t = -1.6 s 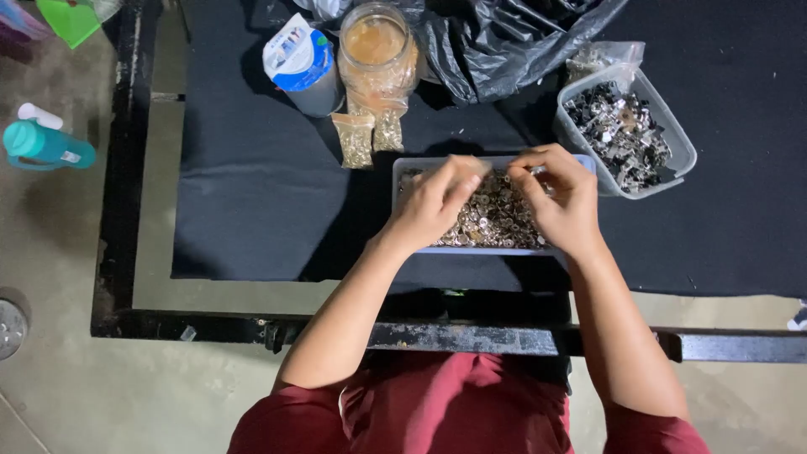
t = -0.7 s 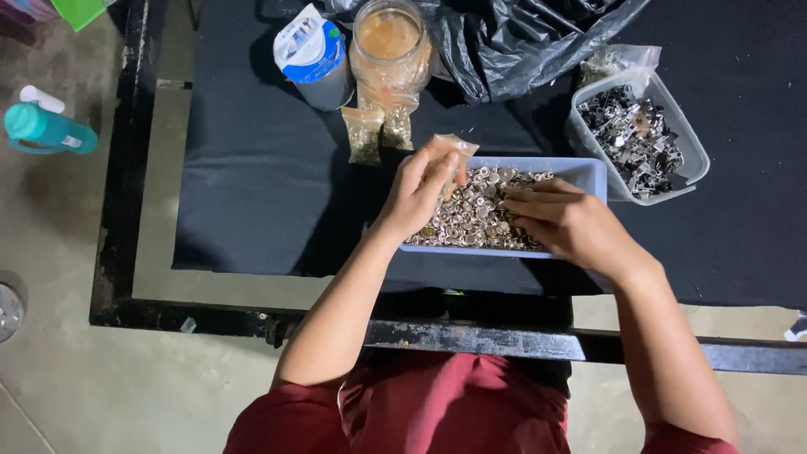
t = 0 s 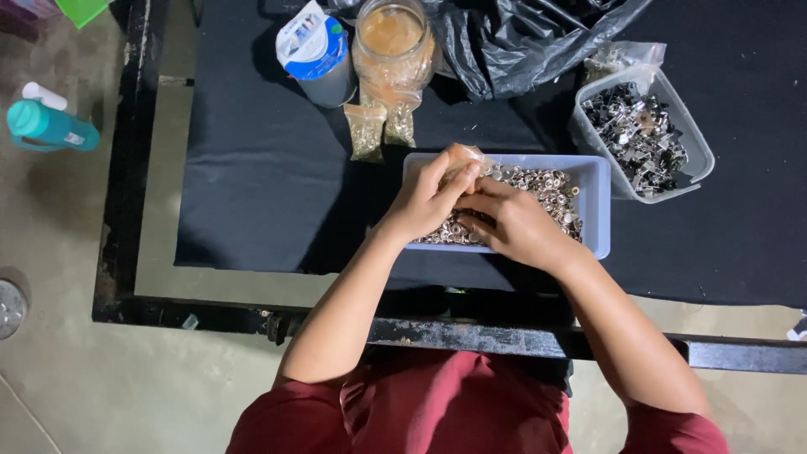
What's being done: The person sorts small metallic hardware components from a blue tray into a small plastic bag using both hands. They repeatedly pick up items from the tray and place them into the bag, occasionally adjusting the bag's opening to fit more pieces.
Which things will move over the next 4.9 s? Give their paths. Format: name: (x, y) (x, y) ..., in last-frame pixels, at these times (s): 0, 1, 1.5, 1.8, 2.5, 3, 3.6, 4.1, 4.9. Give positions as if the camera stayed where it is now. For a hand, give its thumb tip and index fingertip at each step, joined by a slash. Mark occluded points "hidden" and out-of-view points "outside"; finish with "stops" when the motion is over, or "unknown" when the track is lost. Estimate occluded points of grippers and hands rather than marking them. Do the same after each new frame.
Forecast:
small clear plastic bag of metal parts: (463, 165) (488, 204) (487, 210) (489, 214) (493, 219) (493, 216) (489, 201) stops
left hand: (473, 166)/(483, 164) (494, 211)/(500, 192) (497, 219)/(504, 198) (502, 223)/(504, 206) (501, 219)/(501, 210) (498, 218)/(499, 208) (496, 216)/(492, 195) (504, 216)/(496, 196) (506, 215)/(494, 196)
right hand: (462, 223)/(454, 209) (515, 212)/(514, 202) (509, 216)/(510, 201) (514, 215)/(514, 209) (508, 217)/(506, 202) (513, 219)/(504, 205) (515, 202)/(513, 197) (509, 201)/(503, 197) (535, 197)/(539, 201)

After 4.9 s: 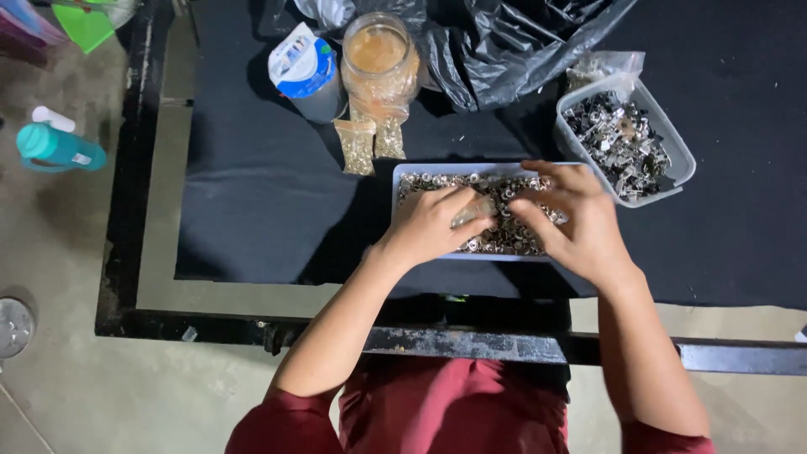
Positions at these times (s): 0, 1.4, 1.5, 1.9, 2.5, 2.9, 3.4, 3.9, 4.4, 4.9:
small clear plastic bag of metal parts: (474, 211) (454, 193) (453, 191) (450, 188) (452, 190) (453, 191) (454, 191) (461, 195) (461, 201) (454, 187)
left hand: (489, 222)/(479, 204) (479, 205)/(457, 200) (477, 203)/(464, 193) (469, 200)/(462, 189) (471, 201)/(464, 191) (472, 201)/(465, 192) (474, 201)/(465, 191) (481, 208)/(470, 190) (484, 212)/(477, 197) (472, 197)/(463, 187)
right hand: (517, 204)/(521, 207) (563, 207)/(547, 168) (561, 200)/(566, 181) (509, 203)/(487, 197) (482, 214)/(482, 204) (490, 204)/(493, 197) (485, 222)/(482, 201) (499, 186)/(499, 179) (487, 197)/(486, 197) (481, 221)/(476, 209)

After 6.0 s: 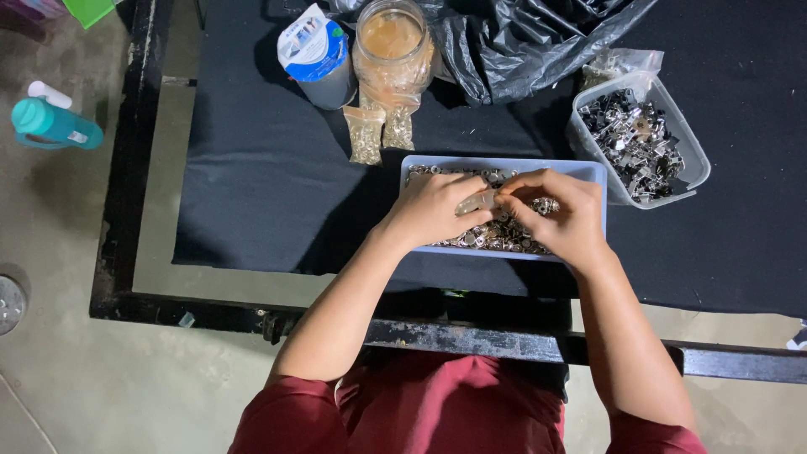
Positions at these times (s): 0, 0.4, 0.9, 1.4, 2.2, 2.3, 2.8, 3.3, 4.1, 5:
small clear plastic bag of metal parts: (475, 202) (473, 190) (440, 170) (437, 163) (451, 177) (455, 181) (466, 193) (467, 199) (472, 196) (532, 190)
left hand: (493, 211)/(484, 195) (490, 193)/(490, 192) (449, 148)/(467, 153) (461, 163)/(463, 159) (482, 185)/(472, 186) (480, 189)/(476, 184) (483, 203)/(483, 185) (483, 206)/(482, 195) (482, 209)/(481, 194) (532, 223)/(531, 163)
right hand: (501, 196)/(506, 188) (514, 182)/(510, 180) (472, 235)/(462, 221) (491, 207)/(483, 198) (486, 217)/(477, 207) (493, 205)/(486, 200) (493, 197)/(493, 188) (490, 201)/(496, 193) (503, 191)/(510, 187) (528, 200)/(526, 175)

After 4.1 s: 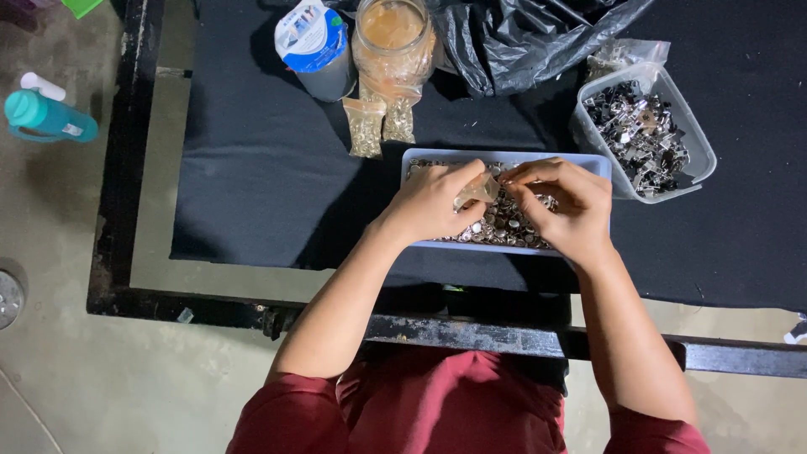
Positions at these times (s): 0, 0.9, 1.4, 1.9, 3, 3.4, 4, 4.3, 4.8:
small clear plastic bag of metal parts: (475, 190) (537, 184) (577, 167) (568, 175) (606, 179) (555, 192) (532, 219) (494, 227) (561, 205)
left hand: (485, 204)/(484, 188) (537, 218)/(537, 157) (581, 242)/(588, 221) outside/(39, 5) (546, 221)/(554, 209) (465, 206)/(480, 187) (455, 227)/(462, 210) (457, 222)/(463, 207) (500, 226)/(509, 211)
right hand: (507, 185)/(514, 181) (532, 194)/(531, 169) (589, 184)/(580, 180) (575, 182)/(574, 181) (577, 169)/(592, 179) (533, 205)/(556, 216) (502, 232)/(510, 226) (481, 239)/(482, 222) (543, 218)/(544, 200)

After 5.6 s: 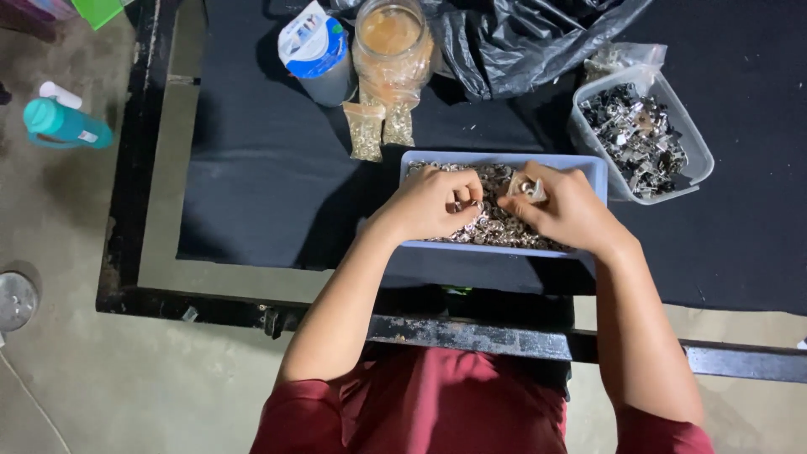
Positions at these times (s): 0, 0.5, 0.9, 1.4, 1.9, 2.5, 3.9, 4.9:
small clear plastic bag of metal parts: (526, 189) (519, 215) (526, 201) (528, 198) (524, 201) (516, 211) (550, 180) (514, 209)
left hand: (477, 211)/(477, 201) (479, 204)/(480, 195) (454, 194)/(491, 190) (482, 207)/(491, 202) (485, 205)/(496, 200) (485, 204)/(495, 203) (487, 203)/(495, 187) (484, 192)/(494, 185)
right hand: (511, 205)/(526, 198) (498, 217)/(499, 210) (502, 203)/(518, 199) (499, 206)/(525, 199) (502, 208)/(519, 200) (498, 223)/(500, 201) (546, 192)/(534, 182) (505, 219)/(500, 201)

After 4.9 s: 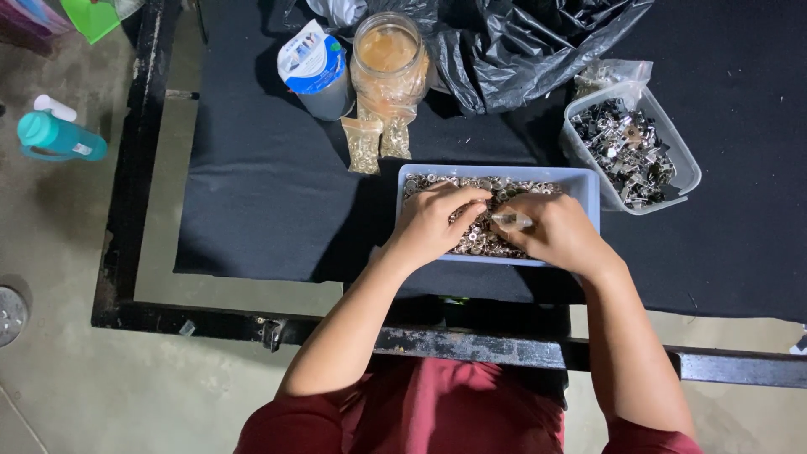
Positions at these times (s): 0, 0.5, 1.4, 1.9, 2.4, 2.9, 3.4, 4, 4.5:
left hand: (482, 205)/(492, 198) (488, 216)/(494, 206) (458, 200)/(457, 188) (453, 205)/(458, 183) (466, 207)/(468, 206) (467, 200)/(481, 189) (474, 207)/(489, 196) (477, 212)/(496, 195) (488, 225)/(499, 201)
right hand: (502, 231)/(498, 213) (501, 232)/(497, 217) (507, 225)/(513, 215) (505, 219)/(514, 209) (493, 236)/(495, 206) (499, 231)/(494, 221) (500, 225)/(498, 218) (489, 231)/(503, 234) (494, 235)/(500, 223)

